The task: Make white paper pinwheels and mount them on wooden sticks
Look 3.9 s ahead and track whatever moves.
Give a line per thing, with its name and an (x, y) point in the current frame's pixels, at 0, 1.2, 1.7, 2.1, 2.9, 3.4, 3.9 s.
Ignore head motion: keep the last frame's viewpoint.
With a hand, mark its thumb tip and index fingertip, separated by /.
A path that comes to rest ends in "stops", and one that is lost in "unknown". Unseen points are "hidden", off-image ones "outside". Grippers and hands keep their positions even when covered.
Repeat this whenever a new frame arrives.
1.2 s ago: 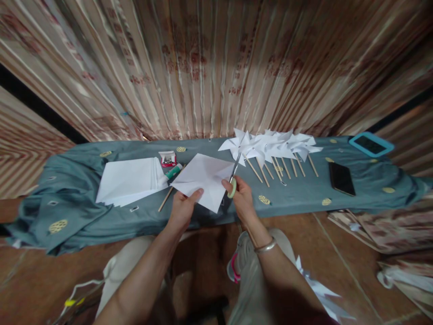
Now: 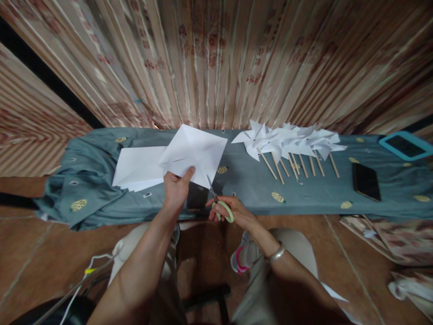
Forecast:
white square paper with diagonal slits: (196, 154) (194, 156) (196, 156) (200, 157) (204, 159) (207, 162) (207, 164)
left hand: (196, 166)/(192, 163) (196, 167)/(192, 164) (197, 168)/(192, 164) (200, 170)/(195, 165) (204, 173)/(199, 167) (206, 176)/(202, 172) (206, 176)/(202, 174)

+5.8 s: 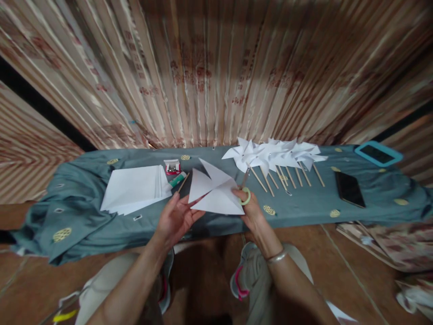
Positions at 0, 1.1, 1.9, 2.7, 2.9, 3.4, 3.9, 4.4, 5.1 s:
white square paper with diagonal slits: (215, 190) (182, 172) (193, 175) (192, 174) (191, 174) (193, 175) (194, 181) stops
left hand: (182, 192)/(197, 196) (191, 186)/(183, 178) (200, 189)/(194, 191) (200, 190)/(194, 190) (199, 189)/(194, 188) (200, 191)/(195, 185) (202, 193)/(196, 184) stops

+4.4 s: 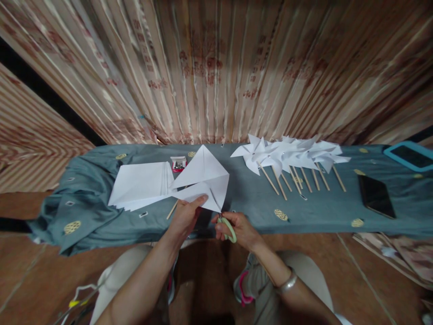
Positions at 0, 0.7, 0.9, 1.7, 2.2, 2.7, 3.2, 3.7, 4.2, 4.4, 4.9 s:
white square paper with diagonal slits: (202, 179) (203, 180) (203, 180) (204, 180) (200, 186) (223, 224) (226, 210) (224, 190) (209, 176) (213, 176) (213, 177)
scissors with pale green handles: (222, 217) (222, 215) (221, 215) (221, 217) (257, 212) (261, 197) (259, 201) (251, 191) (241, 226) (240, 228) (236, 224)
left hand: (211, 195)/(203, 184) (212, 196)/(206, 185) (212, 196)/(205, 186) (211, 196)/(206, 188) (203, 201)/(199, 187) (219, 227)/(219, 215) (217, 209)/(221, 208) (225, 192)/(223, 190) (218, 191)/(209, 181) (219, 193)/(213, 185) (221, 194)/(214, 187)
right hand: (211, 229)/(212, 227) (211, 226)/(211, 225) (210, 225)/(210, 224) (211, 223)/(211, 226) (248, 215)/(243, 213) (253, 202)/(252, 194) (244, 210)/(248, 201) (239, 191)/(242, 189) (237, 231)/(231, 235) (233, 231)/(228, 235) (229, 227)/(225, 233)

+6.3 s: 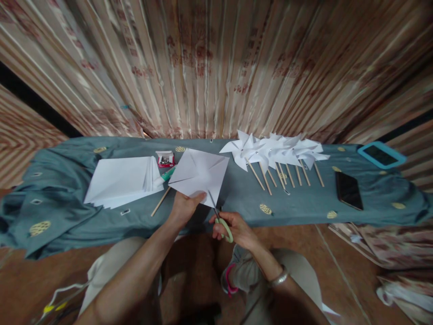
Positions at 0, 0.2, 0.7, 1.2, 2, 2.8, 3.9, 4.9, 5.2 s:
white square paper with diagonal slits: (200, 175) (201, 176) (201, 176) (202, 178) (206, 181) (205, 182) (204, 187) stops
scissors with pale green handles: (219, 218) (219, 217) (218, 216) (218, 215) (218, 214) (217, 215) (249, 191) (240, 188) (239, 192)
left hand: (206, 193)/(201, 184) (208, 193)/(203, 186) (208, 194)/(202, 187) (209, 196)/(203, 189) (209, 201)/(204, 194) (207, 202)/(202, 194) (209, 205)/(204, 199) (166, 184)/(169, 173) (164, 182)/(168, 173)
right hand: (211, 226)/(211, 226) (211, 226)/(211, 225) (209, 226)/(210, 225) (208, 224)/(210, 223) (207, 223)/(209, 224) (206, 225)/(211, 226) (251, 198)/(256, 187) (238, 195)/(240, 188) (234, 200)/(233, 192)

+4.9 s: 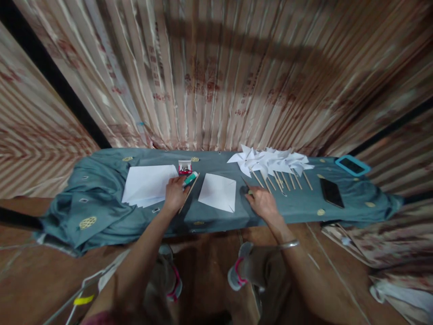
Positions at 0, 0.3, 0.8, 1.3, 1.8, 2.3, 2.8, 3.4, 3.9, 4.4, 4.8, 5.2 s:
green and white glue stick: (190, 179) (190, 179) (220, 193) (237, 181) (233, 182) (226, 183) stops
small white glue stick cap: (183, 183) (182, 183) (210, 198) (197, 188) (186, 180) stops
left hand: (187, 187)/(189, 178) (186, 185)/(188, 178) (219, 202)/(220, 194) (190, 190)/(193, 182) (221, 208)/(223, 196) stops
right hand: (248, 195)/(248, 190) (246, 198)/(244, 192) (221, 189)/(219, 190) (238, 180)/(239, 179) (234, 180)/(237, 175) (227, 184)/(228, 175) (224, 183)/(222, 174) (224, 183)/(220, 177) (220, 183)/(219, 179) (219, 186)/(221, 181) stops

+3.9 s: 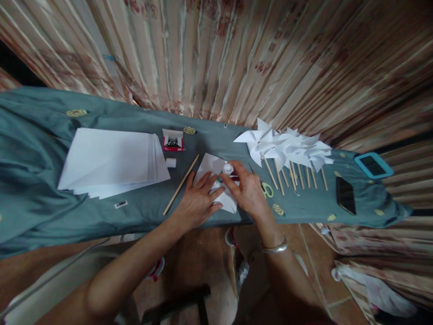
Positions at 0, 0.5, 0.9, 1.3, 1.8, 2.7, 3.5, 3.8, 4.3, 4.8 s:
green and white glue stick: (225, 172) (226, 171) (226, 172) (226, 172) (229, 173) (229, 172) (228, 173) (237, 171) (254, 164) (233, 172)
small white glue stick cap: (171, 162) (171, 162) (171, 162) (171, 162) (171, 162) (171, 162) (171, 162) (171, 162) (180, 167) (190, 172)
left hand: (219, 204)/(226, 190) (220, 205)/(226, 190) (220, 205)/(225, 190) (220, 205)/(225, 190) (219, 205)/(224, 190) (219, 204)/(225, 190) (219, 205)/(224, 191) (219, 204)/(224, 190) (185, 173)/(190, 156) (193, 177)/(189, 165)
right hand: (222, 175)/(222, 168) (219, 178)/(223, 170) (219, 179)/(221, 173) (221, 180)/(222, 174) (222, 181)/(225, 175) (222, 178)/(224, 173) (222, 181)/(224, 175) (230, 176)/(233, 172) (255, 163)/(252, 168) (233, 177)/(233, 169)

